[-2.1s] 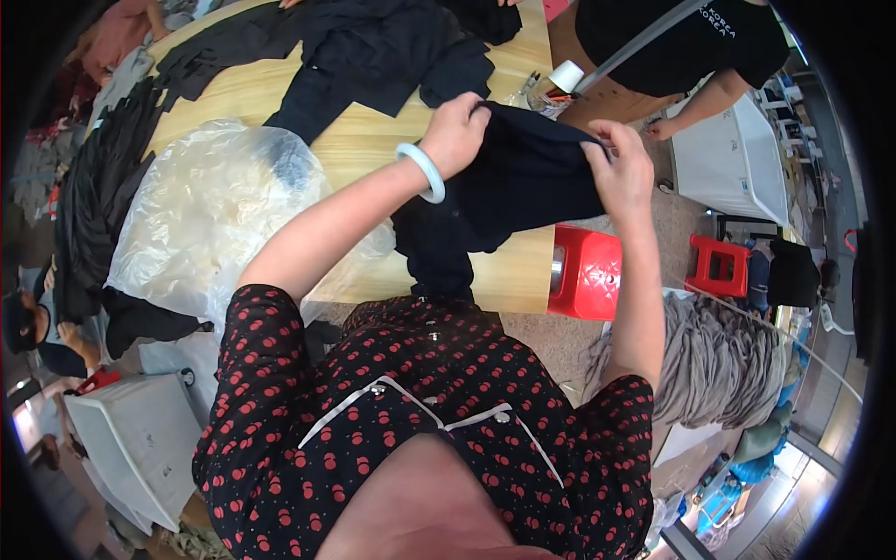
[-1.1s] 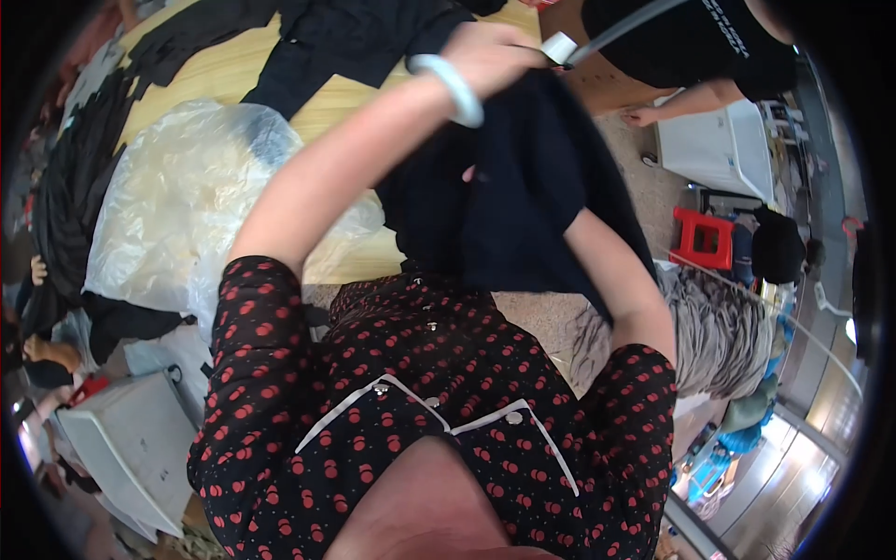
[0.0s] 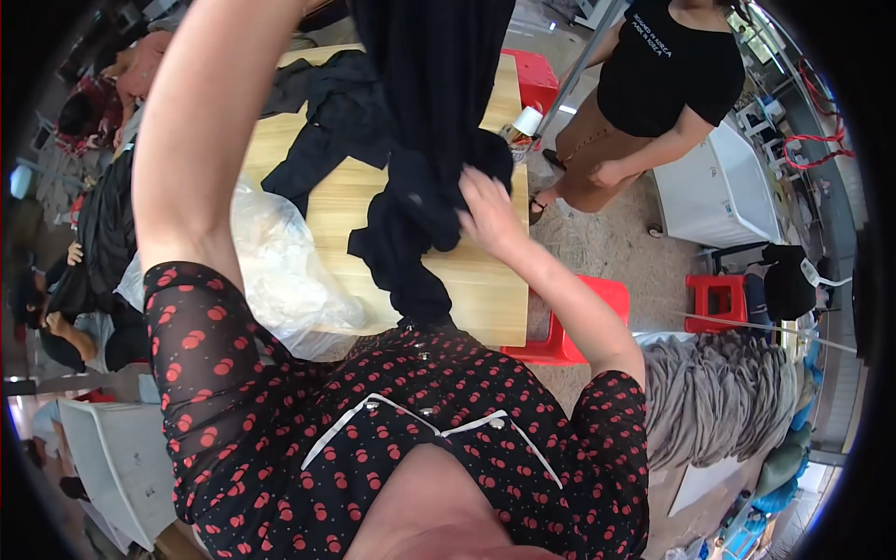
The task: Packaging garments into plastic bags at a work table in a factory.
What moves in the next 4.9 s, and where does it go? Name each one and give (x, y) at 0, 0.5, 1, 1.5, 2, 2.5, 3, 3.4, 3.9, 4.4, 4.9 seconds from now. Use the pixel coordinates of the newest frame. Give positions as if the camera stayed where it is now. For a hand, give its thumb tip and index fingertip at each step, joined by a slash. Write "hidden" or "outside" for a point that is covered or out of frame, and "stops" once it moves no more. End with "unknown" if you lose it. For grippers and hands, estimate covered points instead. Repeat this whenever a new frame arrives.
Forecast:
navy buttoned shirt: (431, 91) (422, 95) (411, 99) (433, 179) (400, 248) (378, 239) (298, 238) (354, 234) (365, 235) (357, 239) (352, 222)
right hand: (461, 215)/(463, 176) (430, 207)/(467, 154) (531, 99)/(520, 81) (439, 107)/(428, 117) (440, 226)/(452, 209) (416, 145)/(420, 137) (366, 88)/(353, 92) (455, 169)/(458, 167) (406, 273)/(408, 260) (403, 261)/(397, 264) (405, 240)/(402, 243)

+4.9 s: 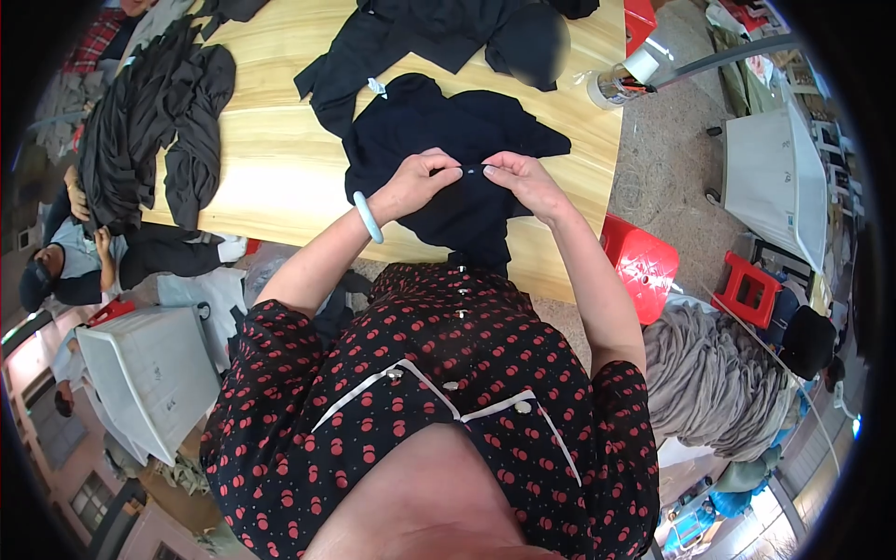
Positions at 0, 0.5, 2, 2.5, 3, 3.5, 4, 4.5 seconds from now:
navy buttoned shirt: (427, 147) (429, 134) (358, 57) (363, 51) (361, 54) stops
left hand: (458, 174)/(458, 174) (383, 66)/(389, 70) outside outside outside outside outside outside
right hand: (486, 172)/(481, 173) (496, 93)/(490, 94) outside outside outside outside outside outside

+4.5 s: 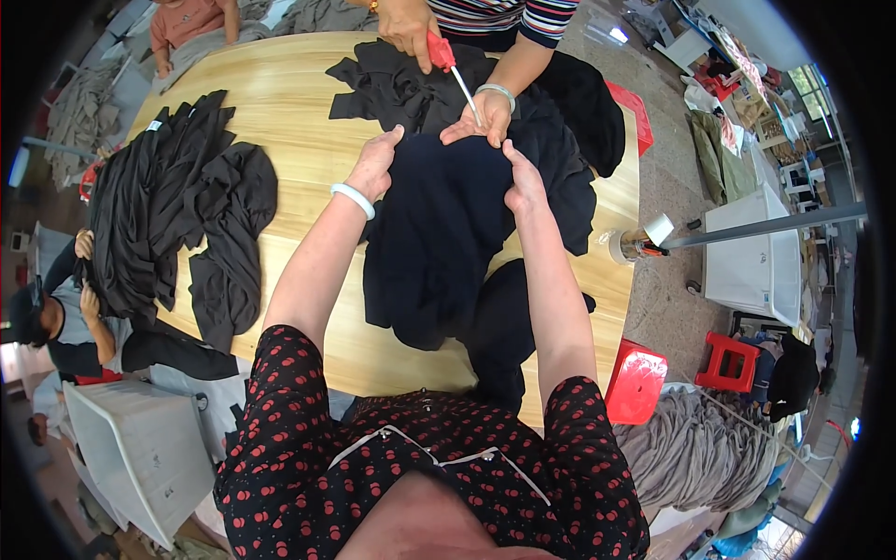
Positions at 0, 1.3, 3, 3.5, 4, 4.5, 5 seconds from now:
navy buttoned shirt: (437, 231) (440, 225) (443, 228) (442, 230) (430, 255) (411, 281) (411, 275)
left hand: (401, 125)/(413, 134) (424, 120)/(434, 124) (411, 119)/(418, 128) (407, 121)/(415, 130) (376, 171)/(385, 182) (397, 282)/(394, 290) (402, 239)/(398, 224)
right hand: (506, 141)/(492, 142) (531, 146)/(518, 146) (521, 145)/(508, 148) (515, 146)/(504, 153) (491, 206)/(491, 209) (414, 244)/(419, 259) (422, 204)/(421, 204)

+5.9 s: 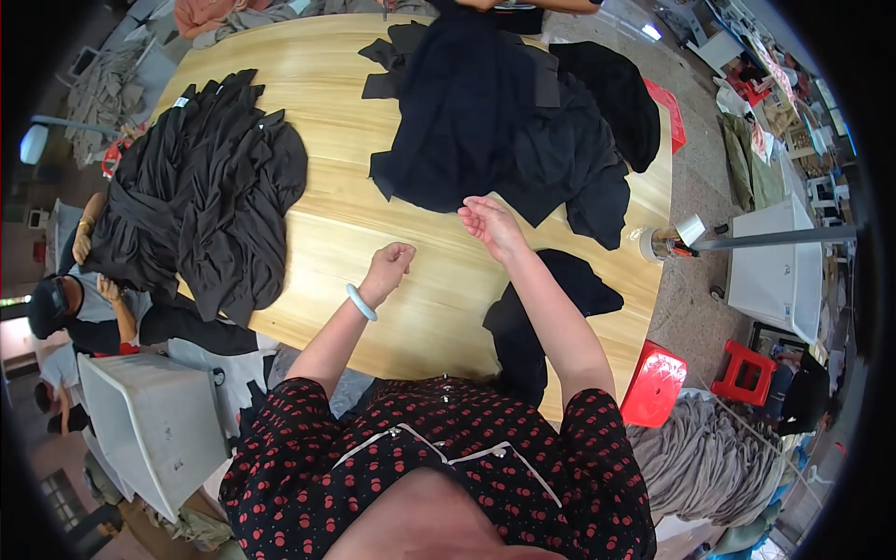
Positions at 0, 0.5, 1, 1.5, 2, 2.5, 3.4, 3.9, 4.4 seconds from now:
navy buttoned shirt: (539, 305) (542, 300) (537, 304) (441, 280) (534, 322) (613, 379) (508, 338) stops
left hand: (413, 251)/(415, 255) (466, 294)/(459, 294) (506, 277)/(504, 278) (366, 276)/(370, 272) (409, 300)/(406, 296) (465, 303)/(469, 305) (484, 299)/(483, 298) (510, 315)/(505, 309) (510, 314)/(506, 311)
right hand: (470, 201)/(465, 202) (591, 302)/(590, 301) (584, 295)/(577, 298) (493, 332)/(503, 317) (634, 320)/(632, 306) (703, 353)/(701, 332) (580, 292)/(578, 281) (563, 310)/(562, 308) (555, 320)/(555, 318)

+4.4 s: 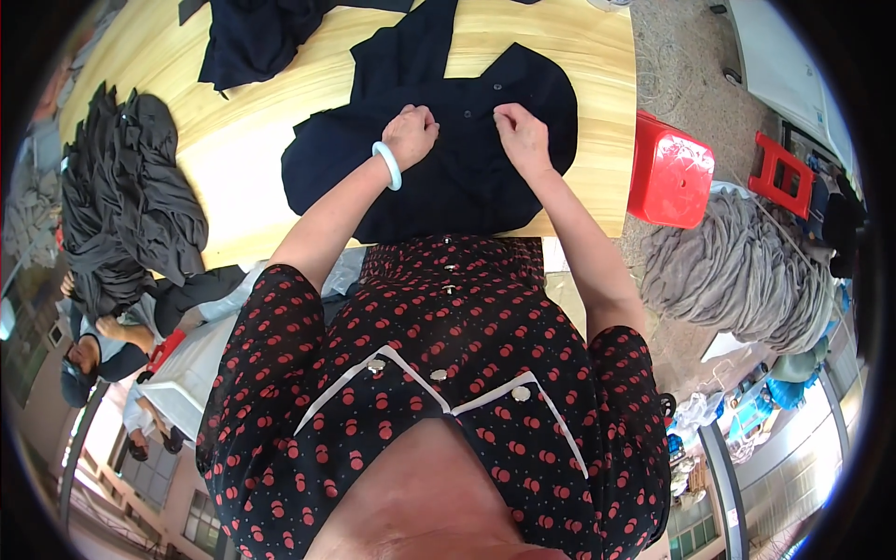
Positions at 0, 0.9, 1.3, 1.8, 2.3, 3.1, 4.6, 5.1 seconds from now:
navy buttoned shirt: (441, 157) (359, 121) (325, 107) (294, 72) (292, 72) (293, 69) (305, 59) (302, 53)
left hand: (436, 127)/(431, 125) outside outside outside outside outside outside outside
right hand: (497, 116)/(498, 113) outside outside outside outside outside outside outside

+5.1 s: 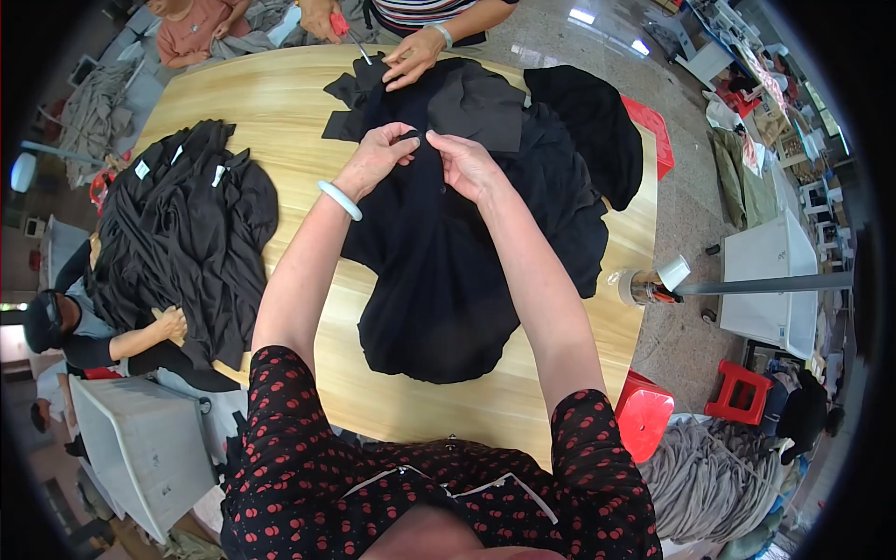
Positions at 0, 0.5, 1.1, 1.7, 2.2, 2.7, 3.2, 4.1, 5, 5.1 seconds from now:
left hand: (419, 141)/(421, 137) (413, 139)/(416, 136) (419, 147)/(422, 145) (397, 143)/(401, 138) (415, 169)/(415, 179) (427, 186)/(420, 174) (423, 179)/(417, 168) (417, 180)/(419, 176) (373, 189)/(380, 187) (378, 198)/(376, 192)
right hand: (431, 136)/(425, 140) (427, 130)/(415, 132) (432, 140)/(420, 142) (421, 174)/(413, 176) (428, 186)/(424, 184) (433, 178)/(430, 181) (435, 169)/(429, 168) (430, 171)/(425, 174) (463, 247)/(463, 242) (475, 232)/(471, 233)

